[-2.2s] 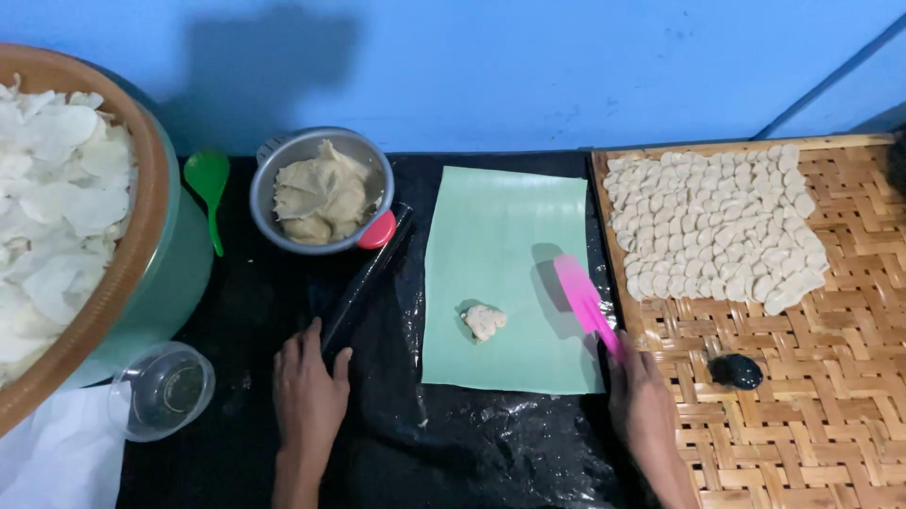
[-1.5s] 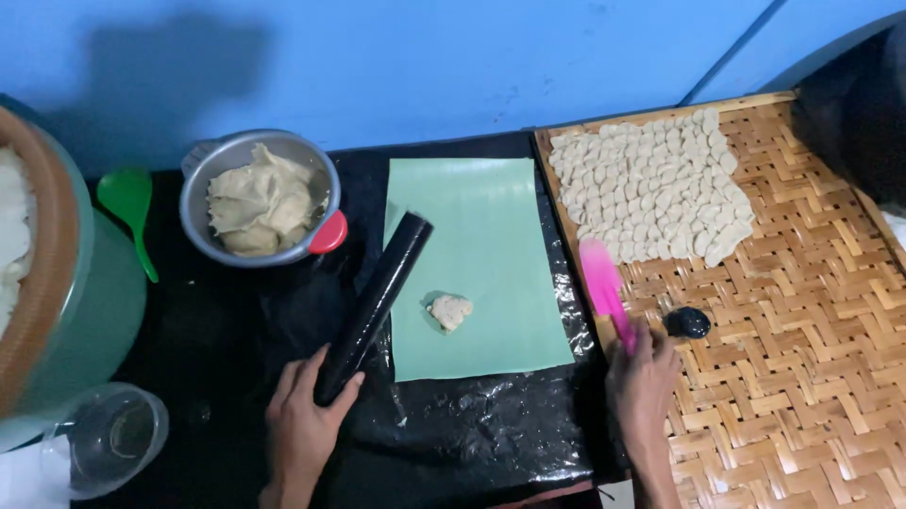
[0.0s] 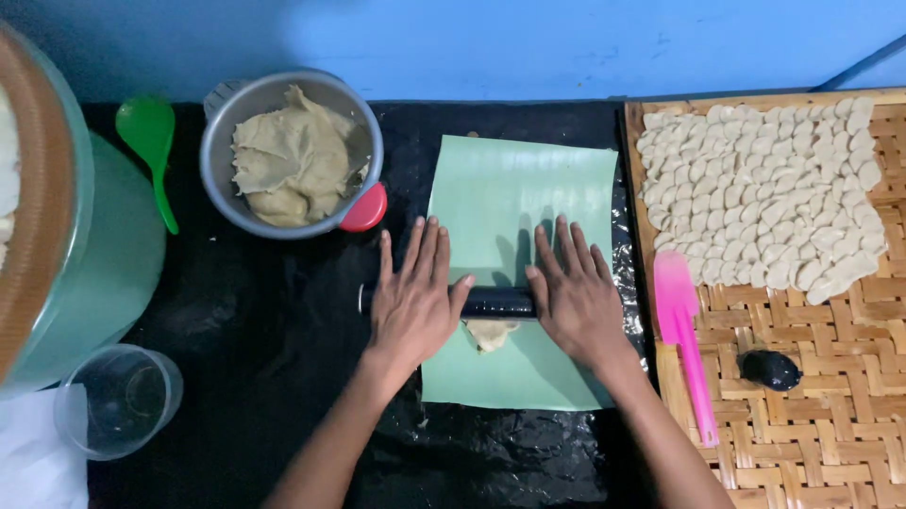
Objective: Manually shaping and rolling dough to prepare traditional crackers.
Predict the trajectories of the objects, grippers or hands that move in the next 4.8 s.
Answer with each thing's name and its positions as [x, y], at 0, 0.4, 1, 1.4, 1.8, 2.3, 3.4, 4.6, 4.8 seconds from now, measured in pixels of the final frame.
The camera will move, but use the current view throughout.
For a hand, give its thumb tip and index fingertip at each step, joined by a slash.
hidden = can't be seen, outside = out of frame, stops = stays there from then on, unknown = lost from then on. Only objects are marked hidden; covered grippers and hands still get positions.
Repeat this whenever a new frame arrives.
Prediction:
black rolling pin: [488, 301] [487, 332] [482, 354] [484, 323] [490, 295] [491, 361] [488, 364] [487, 281] [486, 296]
light green plastic sheet: [521, 271] [521, 271] [506, 292] stops
oval piece of dough: [490, 328] [485, 323] [482, 348] [483, 357] [486, 345] [483, 345] [482, 334] stops
left hand: [471, 283]/[443, 231] [462, 350]/[440, 292] [441, 372]/[446, 336] [448, 344]/[446, 293] [465, 322]/[456, 265] [462, 391]/[454, 342] [446, 380]/[445, 342] [466, 223]/[439, 179] [463, 258]/[437, 213]
right hand: [531, 276]/[538, 231] [530, 344]/[555, 291] [537, 382]/[555, 335] [526, 342]/[529, 297] [539, 264]/[547, 235] [535, 358]/[543, 325] [523, 399]/[543, 343] [536, 215]/[552, 175] [528, 249]/[548, 206]

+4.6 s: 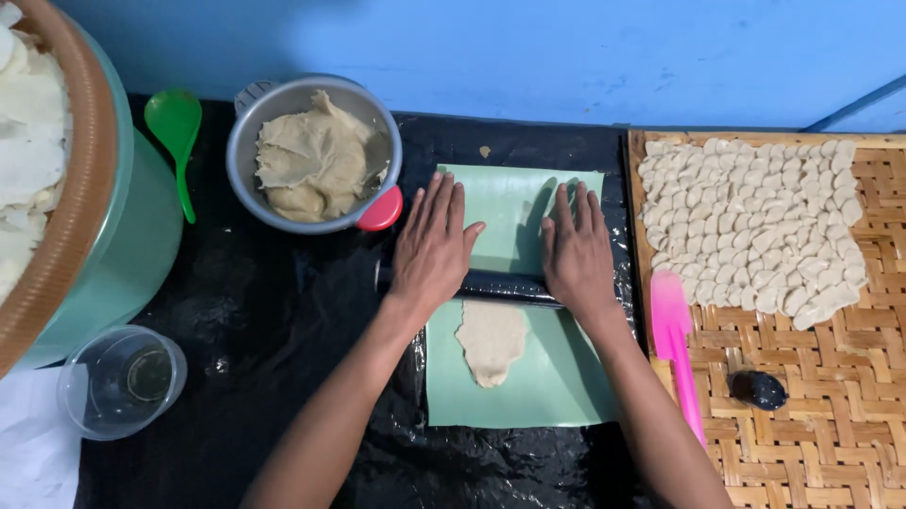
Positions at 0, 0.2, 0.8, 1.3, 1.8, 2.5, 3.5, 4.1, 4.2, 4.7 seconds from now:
black rolling pin: [495, 286] [494, 299] [496, 360] [497, 386] [498, 358] [498, 363] [503, 356] [498, 324] [498, 339] [499, 360]
left hand: [480, 227]/[457, 184] [476, 261]/[454, 216] [446, 376]/[451, 340] [452, 406]/[459, 367] [478, 334]/[452, 276] [473, 366]/[448, 306] [471, 368]/[458, 312] [477, 310]/[451, 253] [477, 347]/[448, 286] [452, 380]/[453, 344]
right hand: [547, 224]/[563, 187] [539, 256]/[558, 216] [539, 382]/[554, 335] [542, 405]/[546, 367] [540, 334]/[548, 288] [541, 367]/[565, 319] [531, 370]/[540, 324] [530, 315]/[549, 267] [525, 350]/[549, 297] [538, 386]/[546, 339]

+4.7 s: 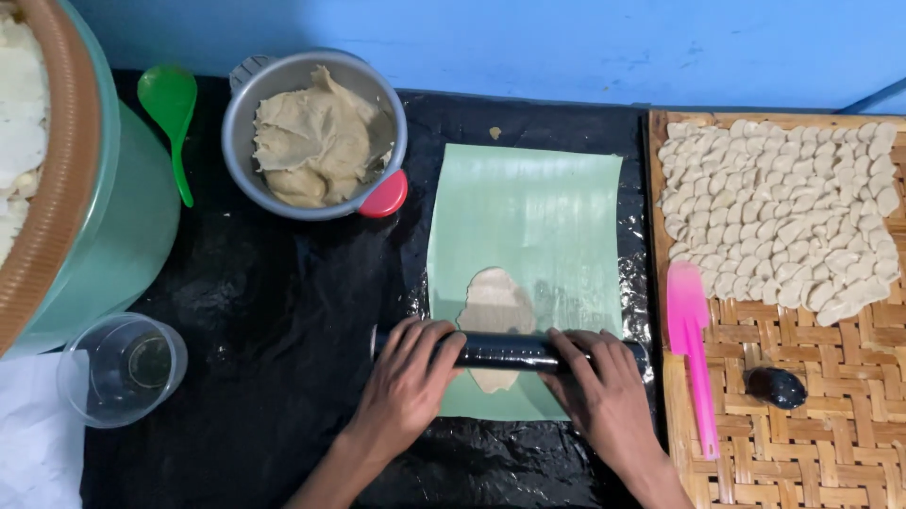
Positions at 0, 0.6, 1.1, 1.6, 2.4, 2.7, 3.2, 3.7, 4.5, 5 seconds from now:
pink spatula: [694, 352] [694, 352] [694, 352] [694, 352] [694, 352] [694, 352] [694, 352] [693, 349] [495, 204] [329, 205]
black rolling pin: [507, 352] [508, 285] [506, 253] [506, 296] [507, 365] [507, 378] [465, 280] [403, 255] [472, 313] [472, 313]
oval piece of dough: [495, 327] [500, 334] [499, 328] [501, 321] [498, 314] [498, 315] [515, 320] stops
left hand: [458, 372]/[460, 335] [487, 255]/[464, 202] [498, 277]/[490, 227] [486, 322]/[484, 276] [474, 415]/[466, 372] [470, 398]/[466, 351] [443, 340]/[419, 298] [393, 302]/[356, 272] [340, 218]/[263, 199] [336, 227]/[337, 227]
right hand: [547, 379]/[557, 331] [552, 263]/[559, 216] [584, 194]/[583, 186] [564, 252]/[565, 239] [558, 407]/[566, 362] [553, 433]/[555, 404] [539, 408]/[544, 387] [686, 373]/[711, 354] [501, 231]/[505, 234] [423, 266]/[423, 227]

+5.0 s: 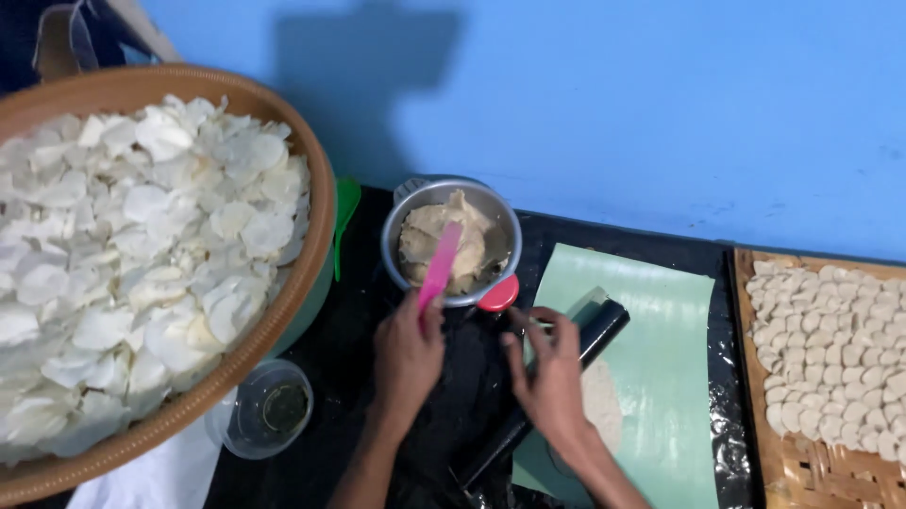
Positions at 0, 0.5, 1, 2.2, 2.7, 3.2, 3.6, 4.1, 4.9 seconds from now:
pink spatula: [432, 283] [393, 287] [415, 260] [412, 276] [424, 293] [465, 330] [568, 381] [591, 417] [616, 426]
black rolling pin: [541, 396] [541, 396] [541, 396] [541, 396] [542, 399] [559, 407] [733, 478] [751, 489] [776, 502]
ragged piece of dough: hidden hidden hidden [498, 267] [504, 262] [540, 290] [659, 365] [660, 388] [644, 384]
left hand: [436, 300]/[435, 301] [424, 265]/[403, 265] [440, 252]/[436, 259] [454, 258]/[437, 272] [454, 268]/[446, 282] [485, 312]/[480, 319] [575, 382]/[581, 363] [569, 444]/[610, 389] [598, 455]/[623, 401]
right hand: [504, 344]/[508, 310] [514, 300]/[533, 277] [502, 285]/[517, 258] [502, 295]/[515, 261] [554, 402]/[531, 359] [567, 418]/[546, 398] [727, 480]/[734, 443] [732, 468]/[754, 446] [737, 457]/[779, 453]

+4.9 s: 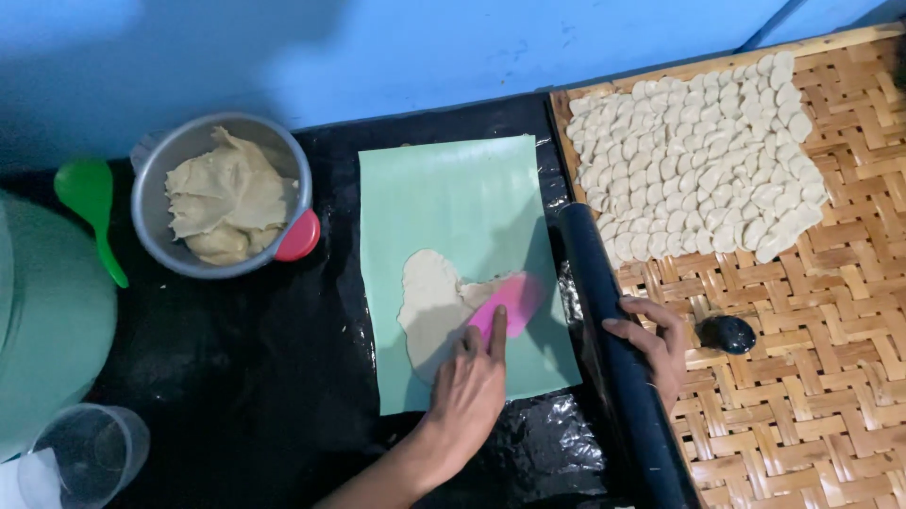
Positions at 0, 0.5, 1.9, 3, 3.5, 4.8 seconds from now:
pink spatula: [477, 344] [378, 302] [301, 301] stops
black rolling pin: [626, 361] [615, 352] [452, 288] [454, 304] [461, 338] [464, 344]
light green plastic sheet: [463, 271] [463, 271] [466, 279] [418, 275] stops
oval piece of dough: [433, 317] [433, 317] [433, 317] [418, 338] [392, 317] [394, 313]
ragged piece of dough: [495, 291] [498, 311] [498, 311] [466, 302] [458, 313] [463, 313]
left hand: [480, 370]/[490, 309] [389, 313]/[378, 260] [421, 350]/[390, 294] [444, 336]/[411, 270] [426, 376]/[417, 335] [459, 366]/[441, 314]
right hand: [584, 334]/[612, 320] [579, 342]/[604, 320] [531, 392]/[578, 339] [505, 266]/[522, 217] [515, 348]/[521, 299] [523, 309]/[531, 270]

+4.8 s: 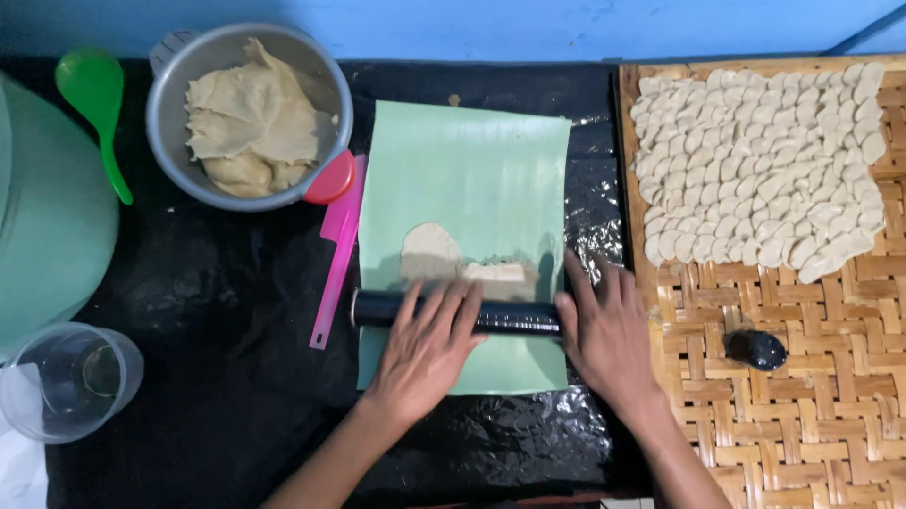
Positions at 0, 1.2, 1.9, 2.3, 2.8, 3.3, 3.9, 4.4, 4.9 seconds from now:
black rolling pin: [484, 317] [477, 362] [484, 308] [484, 309] [482, 360] [483, 336] [484, 277] [482, 239] [475, 231]
oval piece of dough: [430, 276] [429, 289] [426, 281] [424, 277] [429, 281] [425, 291] [439, 327] [435, 306] [428, 309]
ragged piece of dough: [498, 287] [502, 303] [506, 315] [506, 308] [501, 301] [499, 308] [508, 315] [511, 310] [502, 310]
left hand: [483, 340]/[474, 284] [468, 381]/[462, 348] [490, 291]/[462, 229] [482, 296]/[462, 238] [449, 385]/[460, 349] [459, 356]/[465, 322] [486, 255]/[463, 197] [475, 175]/[451, 135] [470, 258]/[460, 214]
right hand: [560, 293]/[573, 254] [552, 401]/[561, 372] [546, 289]/[558, 243] [548, 295]/[576, 244] [552, 393]/[558, 352] [548, 360]/[562, 324] [532, 254]/[549, 202] [553, 160]/[578, 124] [565, 186]/[566, 171]

